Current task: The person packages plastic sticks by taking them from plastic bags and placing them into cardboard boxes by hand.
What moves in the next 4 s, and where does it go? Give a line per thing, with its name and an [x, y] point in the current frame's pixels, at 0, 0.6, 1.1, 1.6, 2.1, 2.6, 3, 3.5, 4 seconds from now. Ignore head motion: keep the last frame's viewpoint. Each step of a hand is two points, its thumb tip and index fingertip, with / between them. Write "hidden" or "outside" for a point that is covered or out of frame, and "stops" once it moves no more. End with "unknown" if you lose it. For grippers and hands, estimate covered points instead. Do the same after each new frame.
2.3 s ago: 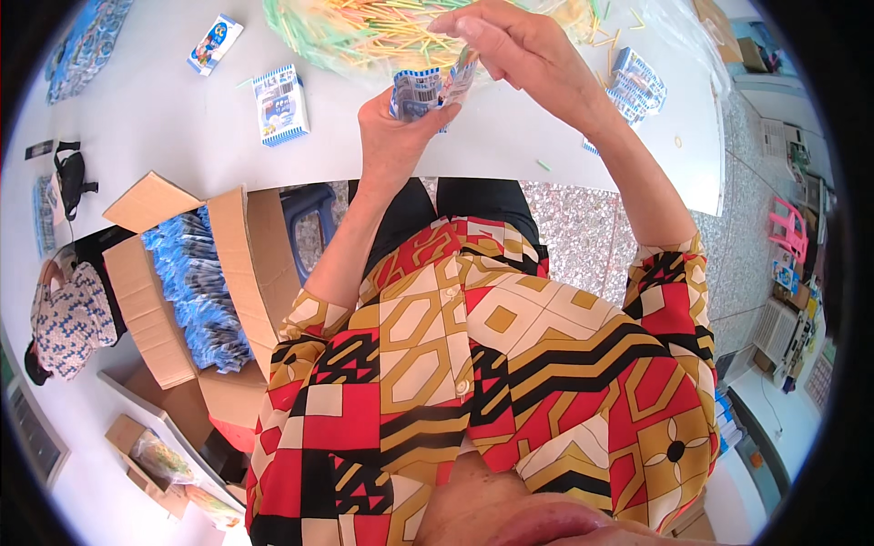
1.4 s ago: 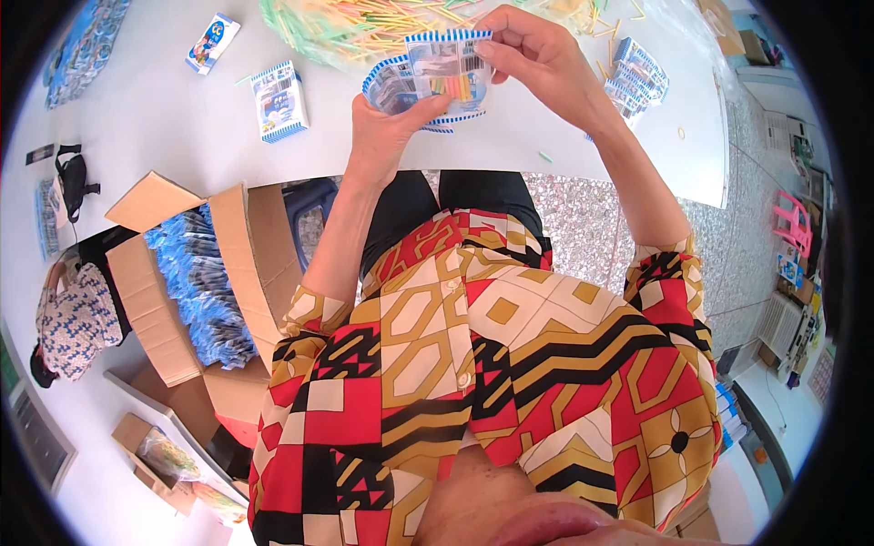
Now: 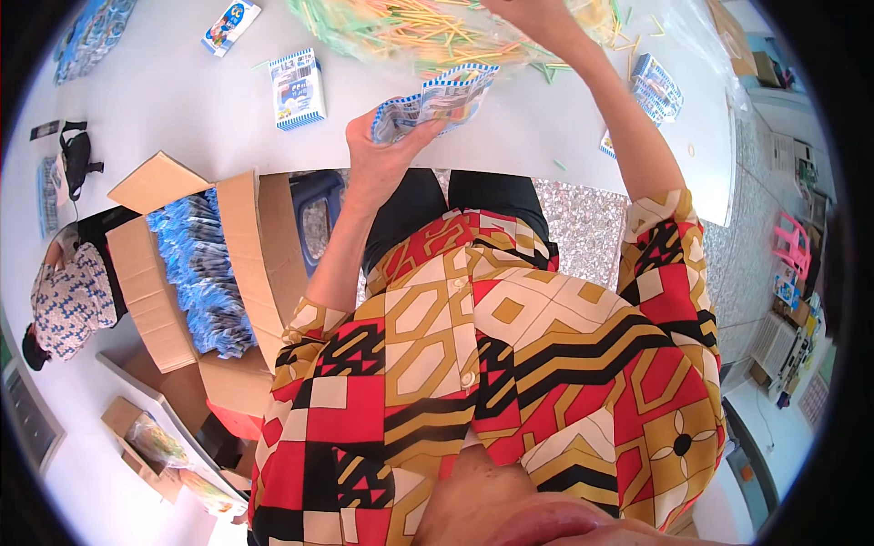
stack of blue-striped plastic pouches: [395, 119] [406, 115] [407, 113] [405, 111] [402, 105] [392, 105] [406, 109] [414, 111] [412, 115]
clear blue-striped pouch: [457, 94] [471, 93] [471, 94] [463, 95] [466, 77] [560, 81] [607, 133] [623, 135] [627, 113]
small bunch of plastic sticks: hidden [504, 32] [503, 35] [475, 48] [483, 58] hidden hidden hidden hidden
left hand: [434, 122]/[429, 110] [446, 121]/[440, 108] [446, 121]/[442, 107] [451, 118]/[444, 103] [452, 112]/[445, 93] [422, 101]/[424, 99] [430, 102]/[430, 102] [437, 106]/[436, 104] [439, 108]/[438, 106]
right hand: outside [528, 33]/[524, 21] [524, 57]/[520, 46] [490, 66]/[471, 51] [507, 61]/[488, 53] [560, 94]/[553, 82] [611, 126]/[605, 116] [592, 144]/[604, 118] [602, 125]/[608, 96]

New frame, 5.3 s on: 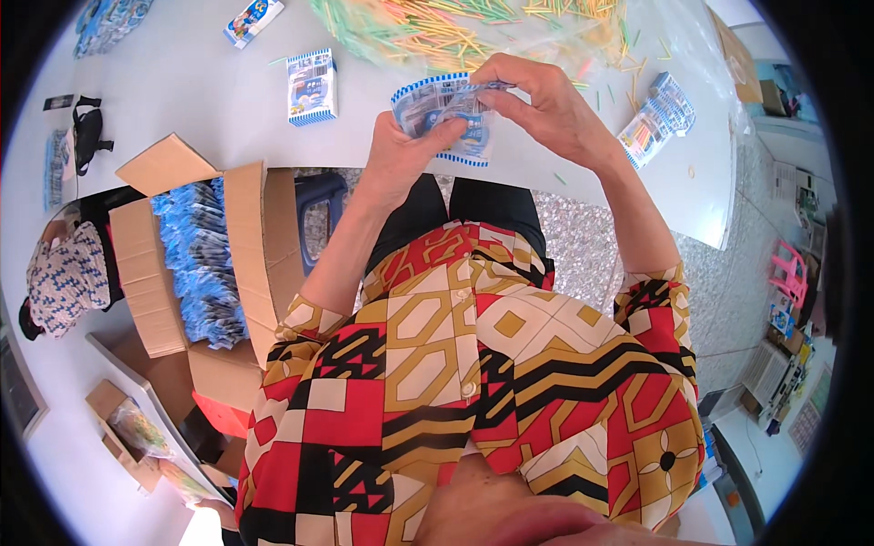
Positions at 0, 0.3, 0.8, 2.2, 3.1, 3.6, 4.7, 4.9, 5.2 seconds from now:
stack of blue-striped plastic pouches: [423, 109] [416, 107] [408, 106] [424, 119] [413, 110] [370, 127] [379, 121] [381, 118] [408, 102]
clear blue-striped pouch: [467, 120] [467, 115] [459, 104] [468, 134] [459, 119] [417, 117] [429, 114] [433, 112] [457, 99]
small bunch of plastic sticks: hidden hidden hidden hidden hidden hidden [504, 15] [506, 18] [523, 2]
left hand: [461, 124]/[461, 105] [462, 126]/[456, 103] [455, 121]/[448, 99] [465, 141]/[456, 109] [454, 131]/[443, 101] [420, 138]/[401, 105] [431, 135]/[412, 101] [433, 134]/[415, 99] [448, 116]/[442, 97]
right hand: [480, 101]/[479, 90] [479, 104]/[482, 97] [482, 97]/[470, 64] [487, 118]/[479, 102] [463, 103]/[462, 93] [456, 33]/[464, 18] [488, 26]/[494, 29] [489, 23]/[496, 29] outside/[523, 10]

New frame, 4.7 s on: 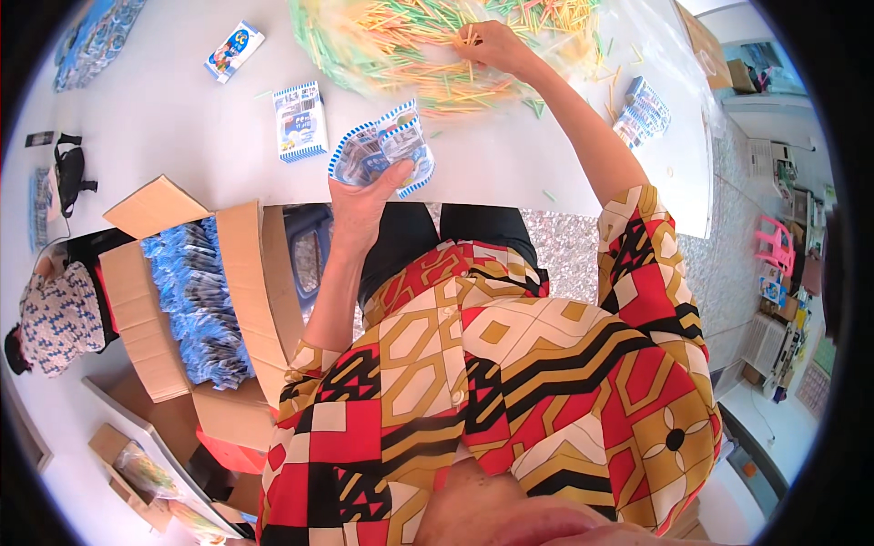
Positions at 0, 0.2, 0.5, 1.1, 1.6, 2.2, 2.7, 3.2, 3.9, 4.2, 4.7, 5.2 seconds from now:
stack of blue-striped plastic pouches: [359, 154] [361, 151] [385, 134] [430, 97] [442, 55] [440, 48] [432, 52] [360, 61] [342, 81] [358, 80] [399, 85] [405, 85]
clear blue-striped pouch: [406, 143] [416, 140] [440, 127] [491, 92] [500, 47] [498, 37] [487, 49] [408, 60] [381, 74] [399, 73] [448, 80] [449, 93]
small bunch of plastic sticks: [468, 37] [471, 39] [485, 23] [517, 36] [497, 18] outside hidden hidden hidden hidden hidden hidden
small bunch of plastic sticks: hidden hidden hidden hidden hidden hidden hidden hidden hidden hidden [467, 22] [448, 33]
left hand: [409, 164]/[388, 132] [411, 162]/[391, 130] [423, 144]/[416, 126] [461, 116]/[454, 104] [469, 76]/[463, 68] [470, 66]/[466, 58] [468, 70]/[460, 56] [402, 71]/[389, 54] [386, 87]/[371, 68] [401, 89]/[391, 74] [428, 98]/[422, 83] [437, 103]/[427, 81]
right hand: [454, 49]/[461, 52] [455, 47]/[462, 52] [474, 19]/[486, 31] [496, 35]/[492, 36] [486, 10]/[475, 22] [480, 2]/[454, 1] [483, 1]/outside [467, 22]/[457, 13] [449, 62]/[443, 55] [462, 54]/[457, 48] [470, 28]/[475, 30] [448, 54]/[452, 47]

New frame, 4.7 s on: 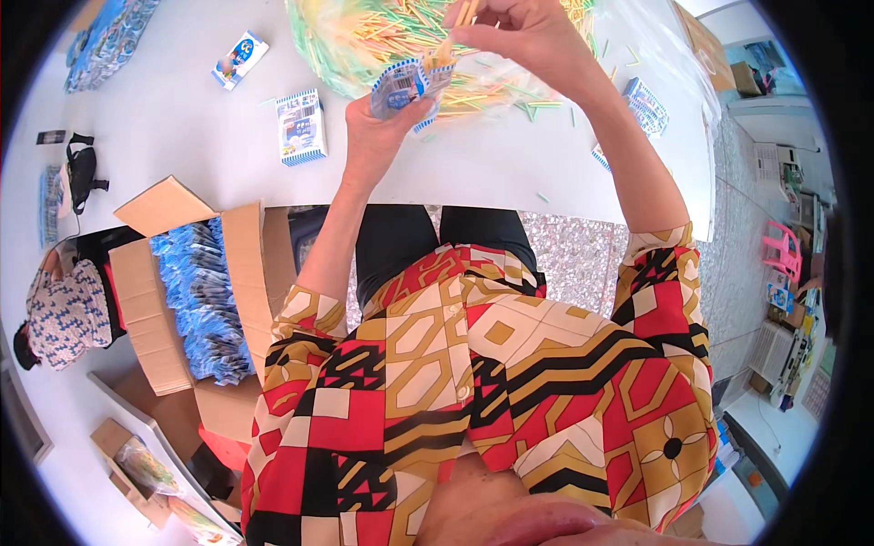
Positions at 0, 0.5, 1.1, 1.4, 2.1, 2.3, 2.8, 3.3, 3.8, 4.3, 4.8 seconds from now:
stack of blue-striped plastic pouches: [397, 89] [403, 89] [400, 89] [385, 97] [409, 104] [436, 107] [460, 112] [439, 113] [423, 112] [411, 112] [416, 124]
clear blue-striped pouch: [436, 82] [435, 94] [456, 90] [527, 70] [609, 140] [625, 158] [625, 143] stops
clear blue-striped pouch: hidden hidden hidden hidden hidden hidden hidden [475, 133] [469, 133] [455, 122] [449, 143]
small bunch of plastic sticks: [459, 25] [440, 37] [463, 51] hidden hidden hidden hidden hidden hidden hidden hidden
left hand: [426, 101]/[421, 87] [434, 107]/[426, 85] [445, 110]/[434, 77] [421, 106]/[416, 93] [434, 106]/[441, 102] [456, 110]/[463, 106] [484, 124]/[487, 118] [470, 128]/[471, 117] [467, 133]/[462, 113] [457, 133]/[452, 116] [453, 141]/[447, 131]
right hand: [462, 30]/[467, 32] [441, 57]/[445, 50] [480, 68]/[470, 63] [531, 72]/[522, 63] [599, 130]/[593, 120] [625, 147]/[622, 139] [588, 123]/[590, 106] [477, 114]/[477, 104] [474, 115]/[477, 114] [478, 114]/[477, 82] [469, 143]/[462, 132]

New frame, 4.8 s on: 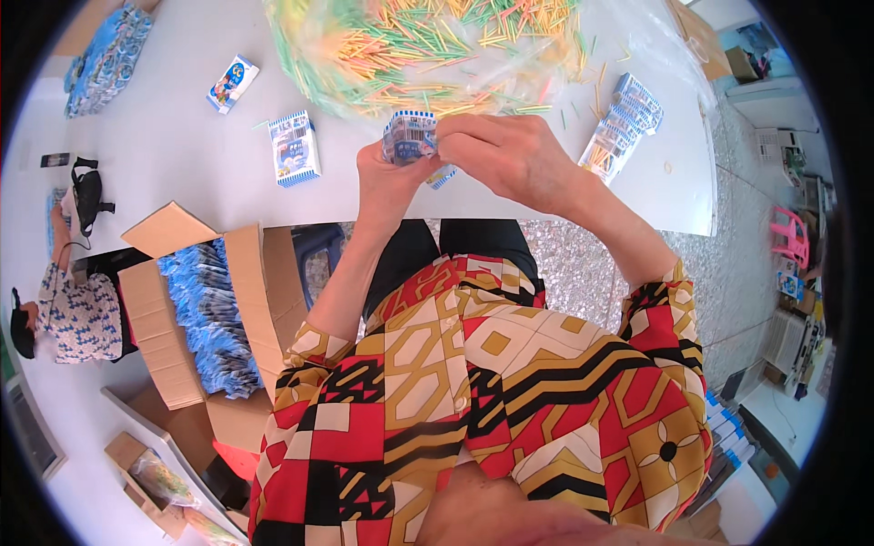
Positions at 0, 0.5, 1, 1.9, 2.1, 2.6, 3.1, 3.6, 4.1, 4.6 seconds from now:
stack of blue-striped plastic pouches: [406, 139] [389, 149] [376, 161] [388, 156] [386, 153] [388, 141] [415, 114] [428, 98] [422, 89] [344, 76]
clear blue-striped pouch: [438, 157] [431, 151] [420, 158] [433, 158] [431, 157] [432, 144] [453, 119] [465, 107] [461, 91] [393, 93]
small bunch of plastic sticks: hidden hidden hidden [482, 26] [478, 29] [496, 55] [505, 47] [467, 50] [459, 72] hidden
left hand: [443, 154]/[437, 144] [430, 165]/[416, 141] [420, 173]/[403, 149] [432, 172]/[417, 145] [432, 169]/[418, 144] [431, 152]/[420, 132] [447, 131]/[440, 121] [459, 119]/[454, 108] [458, 109]/[451, 96] [392, 78]/[379, 65]
right hand: [457, 156]/[449, 146] [446, 62]/[444, 53] [420, 47]/[420, 38] [472, 33]/[482, 44] [468, 34]/[475, 39] [487, 62]/[488, 55] [489, 53]/[487, 51] [466, 67]/[463, 67] [475, 45]/[466, 41] [441, 156]/[420, 149]

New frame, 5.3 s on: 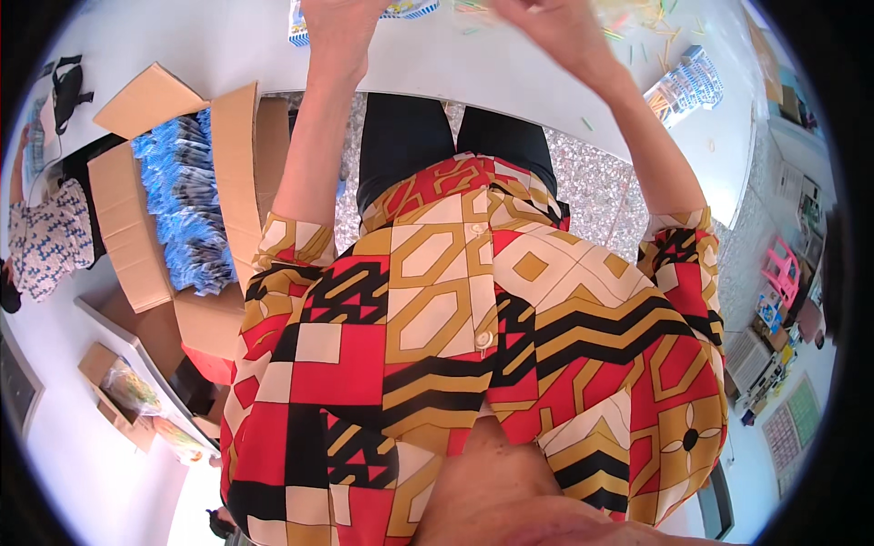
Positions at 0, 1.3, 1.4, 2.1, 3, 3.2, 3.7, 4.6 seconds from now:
stack of blue-striped plastic pouches: hidden [419, 2] [420, 4] [415, 29] [434, 21] [429, 20] [431, 16] [435, 26]
clear blue-striped pouch: [411, 7] [495, 12] [494, 9] [486, 26] [503, 23] [500, 20] [509, 18] [577, 54]
left hand: outside [480, 29]/outside [477, 31]/[466, 6] [460, 43]/[455, 26] [479, 41]/[473, 22] [480, 41]/[472, 21] [485, 40]/[478, 19] [451, 17]/[465, 24]
right hand: outside outside outside outside outside outside outside [594, 54]/[591, 56]

